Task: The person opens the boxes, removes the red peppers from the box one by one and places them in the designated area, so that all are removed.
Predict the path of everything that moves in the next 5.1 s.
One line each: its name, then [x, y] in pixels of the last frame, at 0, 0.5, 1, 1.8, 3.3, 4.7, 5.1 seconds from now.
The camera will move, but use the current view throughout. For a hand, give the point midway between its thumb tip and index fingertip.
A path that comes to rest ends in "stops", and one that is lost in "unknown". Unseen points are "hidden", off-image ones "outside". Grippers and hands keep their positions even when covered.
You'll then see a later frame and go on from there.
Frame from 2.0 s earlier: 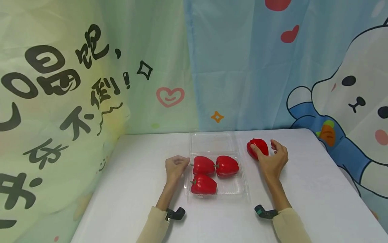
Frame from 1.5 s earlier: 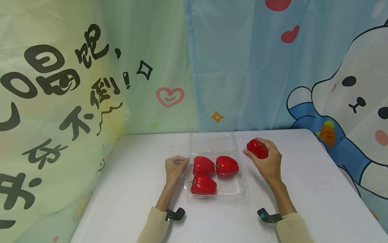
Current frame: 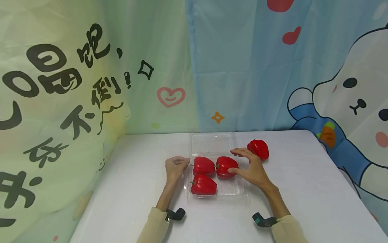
right hand: [233, 159] [231, 160] [229, 162] [228, 165] [229, 165] [230, 161] [230, 161]

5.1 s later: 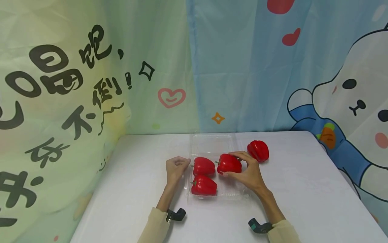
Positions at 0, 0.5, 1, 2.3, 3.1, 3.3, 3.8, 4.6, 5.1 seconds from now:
red bell pepper: [230, 164] [230, 164] [232, 162] [240, 159] [246, 159] [248, 158] [252, 159] [260, 160] [264, 161]
right hand: [230, 162] [231, 161] [233, 159] [242, 155] [248, 155] [250, 155] [254, 155] [262, 156] [266, 157]

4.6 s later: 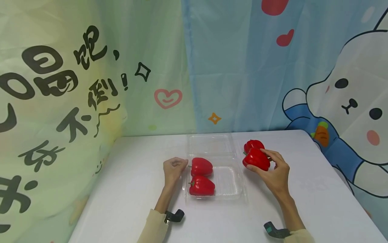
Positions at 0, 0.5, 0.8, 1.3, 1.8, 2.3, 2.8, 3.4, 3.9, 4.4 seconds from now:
red bell pepper: [257, 159] [261, 161] [263, 162] [266, 163] [270, 163] [273, 164] [276, 166] [279, 165] [281, 164] [281, 163]
right hand: [259, 155] [262, 157] [265, 158] [268, 158] [271, 159] [275, 160] [277, 162] [280, 160] [283, 159] [284, 157]

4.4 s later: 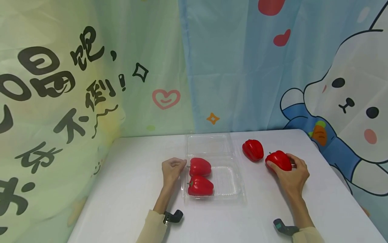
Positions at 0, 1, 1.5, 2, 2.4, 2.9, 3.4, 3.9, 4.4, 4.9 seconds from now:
red bell pepper: [279, 162] [278, 157] [278, 156] [277, 152] [276, 150] stops
right hand: [282, 156] [283, 151] [282, 150] [282, 146] [281, 143] stops

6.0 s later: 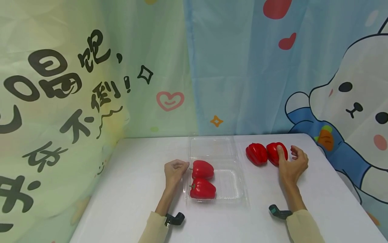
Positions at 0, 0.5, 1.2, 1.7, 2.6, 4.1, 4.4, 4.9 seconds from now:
right hand: [288, 145] [285, 144] [275, 145] [263, 150] [249, 157] [228, 168] [223, 171] [213, 178]

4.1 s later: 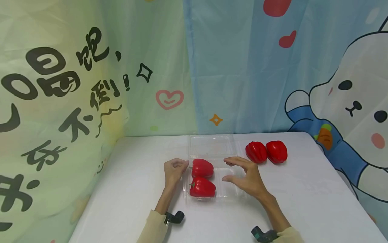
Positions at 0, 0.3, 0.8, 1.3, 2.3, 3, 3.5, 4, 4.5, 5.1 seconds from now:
right hand: [228, 167] [223, 170] [213, 177] [208, 181] stops

